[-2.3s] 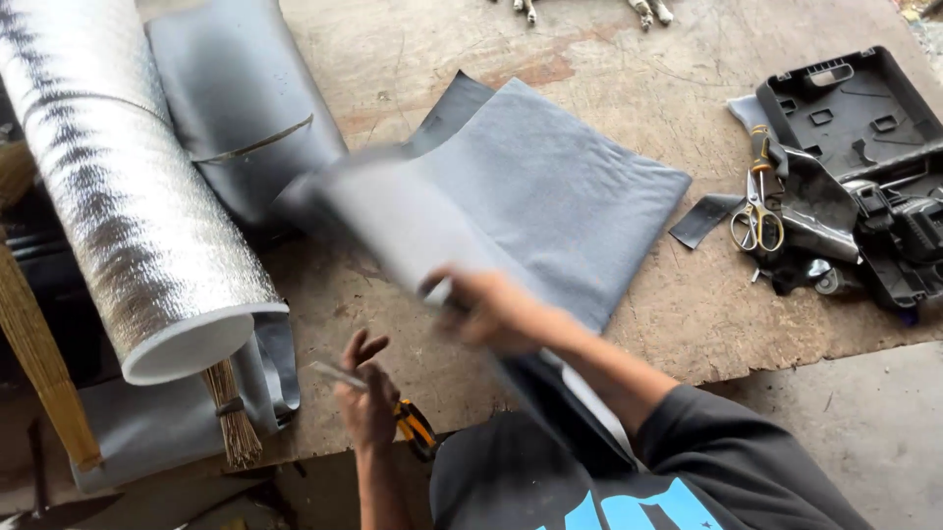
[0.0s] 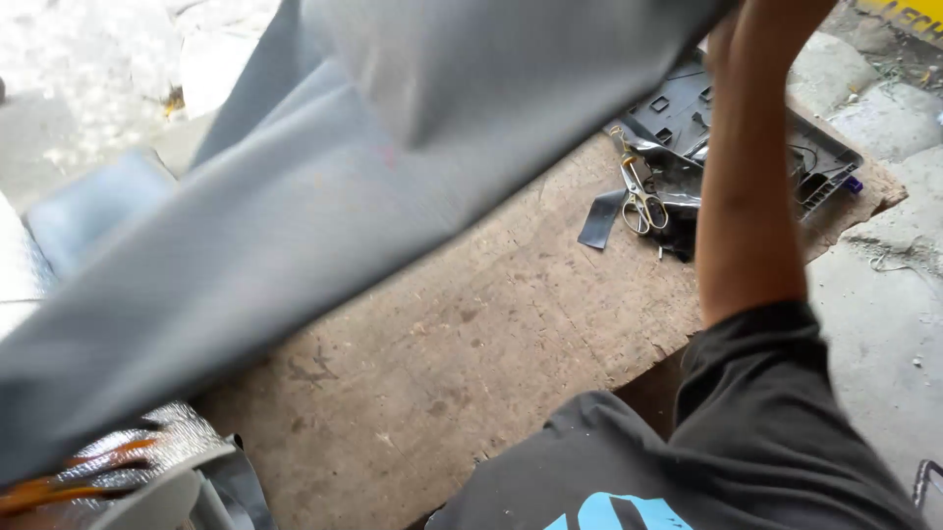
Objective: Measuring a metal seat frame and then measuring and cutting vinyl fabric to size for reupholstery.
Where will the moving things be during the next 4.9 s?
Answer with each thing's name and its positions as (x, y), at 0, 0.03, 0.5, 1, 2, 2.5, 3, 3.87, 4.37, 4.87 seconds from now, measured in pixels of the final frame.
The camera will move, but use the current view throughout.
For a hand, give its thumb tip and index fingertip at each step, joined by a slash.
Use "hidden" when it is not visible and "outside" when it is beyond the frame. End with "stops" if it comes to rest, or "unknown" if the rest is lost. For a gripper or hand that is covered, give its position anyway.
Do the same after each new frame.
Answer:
gray vinyl fabric sheet: (383, 162) (391, 174) (462, 253) (488, 248) (462, 285) (448, 291) (449, 288) (404, 311) (418, 294) (422, 306)
orange-handled scissors: (81, 474) (128, 480) (372, 515) outside hidden hidden outside hidden hidden outside
left hand: (21, 480)/(32, 480) (21, 480)/(32, 480) (332, 491)/(332, 502) (360, 525)/outside unknown
right hand: outside outside (693, 255)/(695, 252) (721, 251)/(726, 267) (752, 222)/(800, 195) (757, 247)/(788, 244) (751, 255)/(774, 262) (717, 305)/(723, 314) (725, 307)/(736, 324) (729, 314)/(731, 328)

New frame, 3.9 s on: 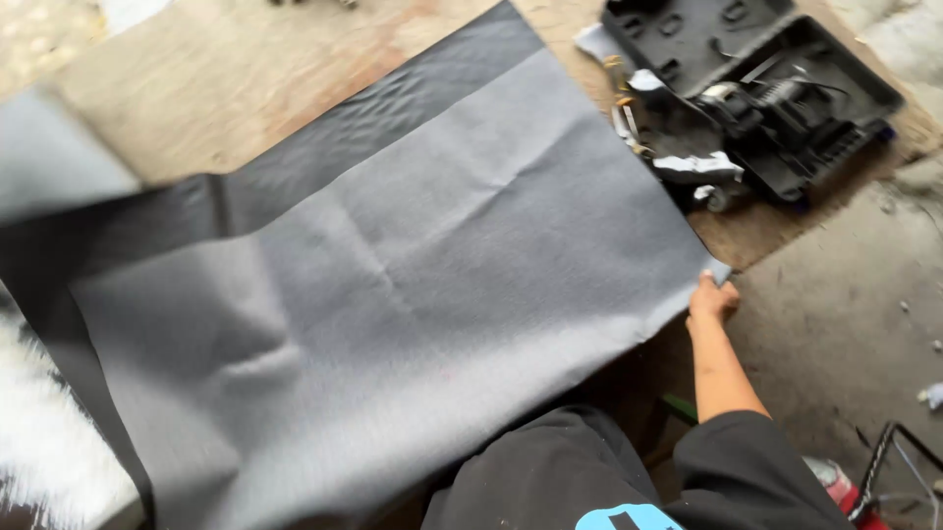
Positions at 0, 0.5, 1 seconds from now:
gray vinyl fabric sheet: (376, 272) (389, 257) (391, 274)

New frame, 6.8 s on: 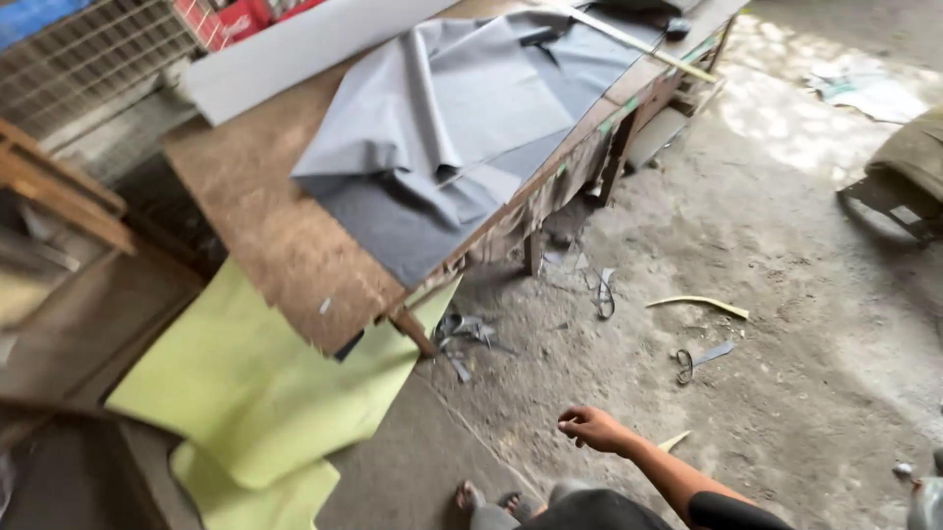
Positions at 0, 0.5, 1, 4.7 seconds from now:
green tape measure with black case: (676, 26) (676, 26) (676, 26) outside

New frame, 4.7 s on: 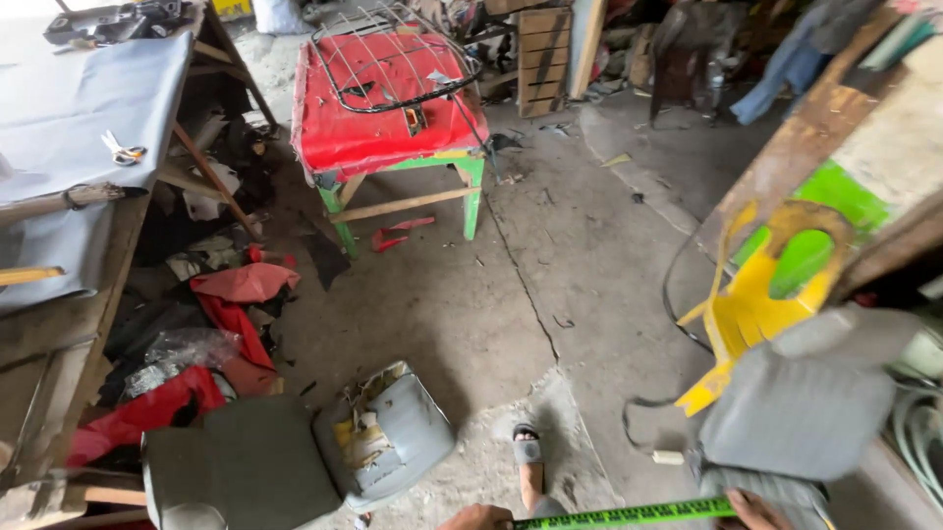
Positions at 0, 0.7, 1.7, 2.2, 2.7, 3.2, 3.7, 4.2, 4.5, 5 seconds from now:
green tape measure with black case: (619, 515) (483, 119) outside outside outside (374, 30) (369, 33) (371, 35) (376, 29) outside
left hand: (499, 510)/(504, 519) (396, 280)/(393, 287) (316, 59)/(312, 76) (304, 47)/(301, 64) (316, 68)/(312, 86) (319, 93)/(319, 111) (315, 89)/(319, 105) (317, 89)/(321, 107) (318, 79)/(322, 97) (288, 37)/(288, 56)
right hand: (707, 500)/(703, 464) (588, 118)/(586, 122) (484, 36)/(485, 44) (475, 50)/(486, 65) (477, 67)/(488, 76) (487, 66)/(486, 72) (487, 64)/(484, 68) (489, 67)/(484, 70) (489, 70)/(487, 77) (468, 41)/(471, 46)

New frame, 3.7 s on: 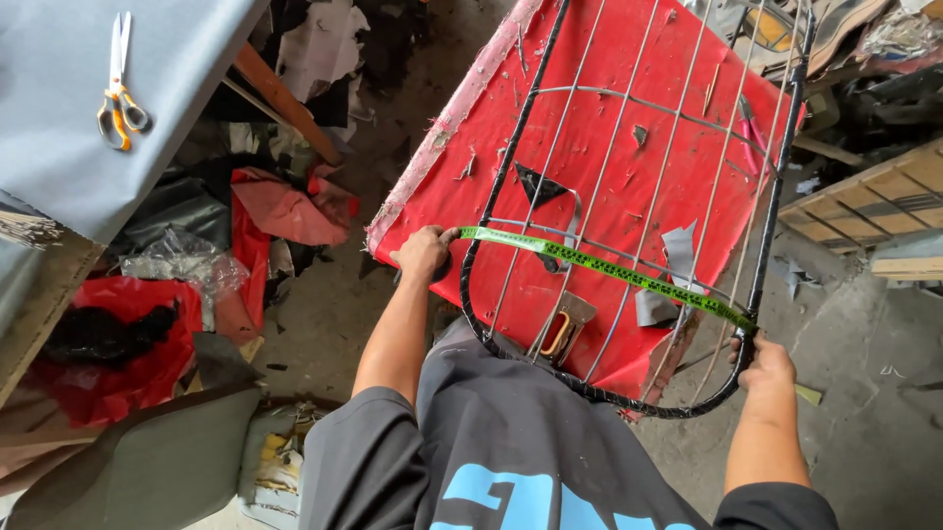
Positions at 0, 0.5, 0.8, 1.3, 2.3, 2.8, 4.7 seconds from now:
green tape measure with black case: (597, 264) (598, 266) (603, 276) (612, 212) (624, 173) (628, 183) (685, 378)
left hand: (458, 225)/(448, 245) (462, 226)/(450, 248) (468, 228)/(458, 245) (472, 139)/(449, 164) (502, 108)/(474, 124) (499, 124)/(478, 143) (541, 468)/(536, 481)
right hand: (757, 333)/(748, 327) (755, 336)/(745, 327) (750, 336)/(738, 334) (778, 274)/(772, 280) (748, 250)/(741, 249) (770, 260)/(761, 250) (673, 377)/(669, 372)

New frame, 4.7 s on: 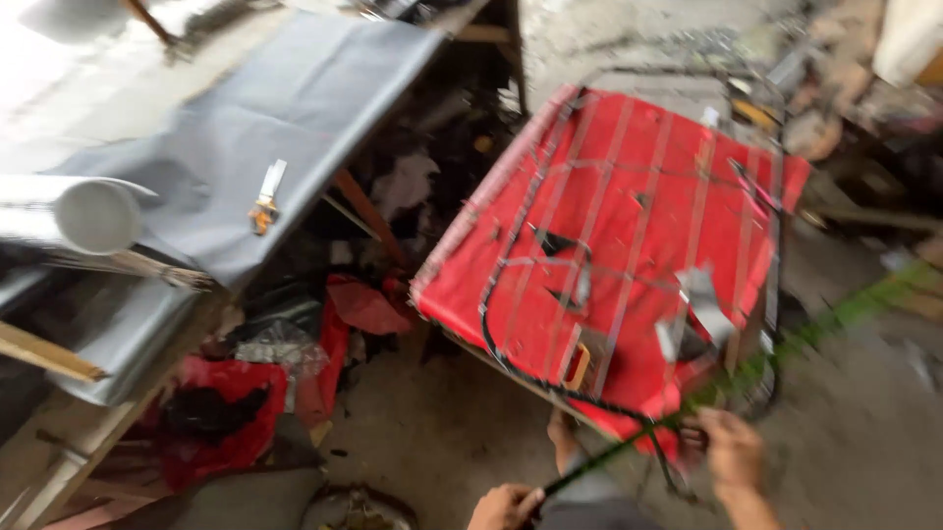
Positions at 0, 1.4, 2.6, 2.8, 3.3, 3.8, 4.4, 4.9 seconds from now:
green tape measure with black case: (700, 400) (859, 326) (746, 263) (747, 244) (760, 242) (767, 244) stops
left hand: (543, 491)/(541, 512) (708, 528)/outside (715, 442)/(694, 440) (727, 455)/(705, 456) (767, 412)/(750, 421) (760, 429)/(753, 431) (766, 439)/(744, 429) (758, 434)/(741, 423)
right hand: (701, 415)/(697, 411) (862, 331)/(843, 343) (766, 200)/(751, 209) (762, 200)/(759, 204) (748, 206)/(750, 212) (762, 192)/(764, 196) stops

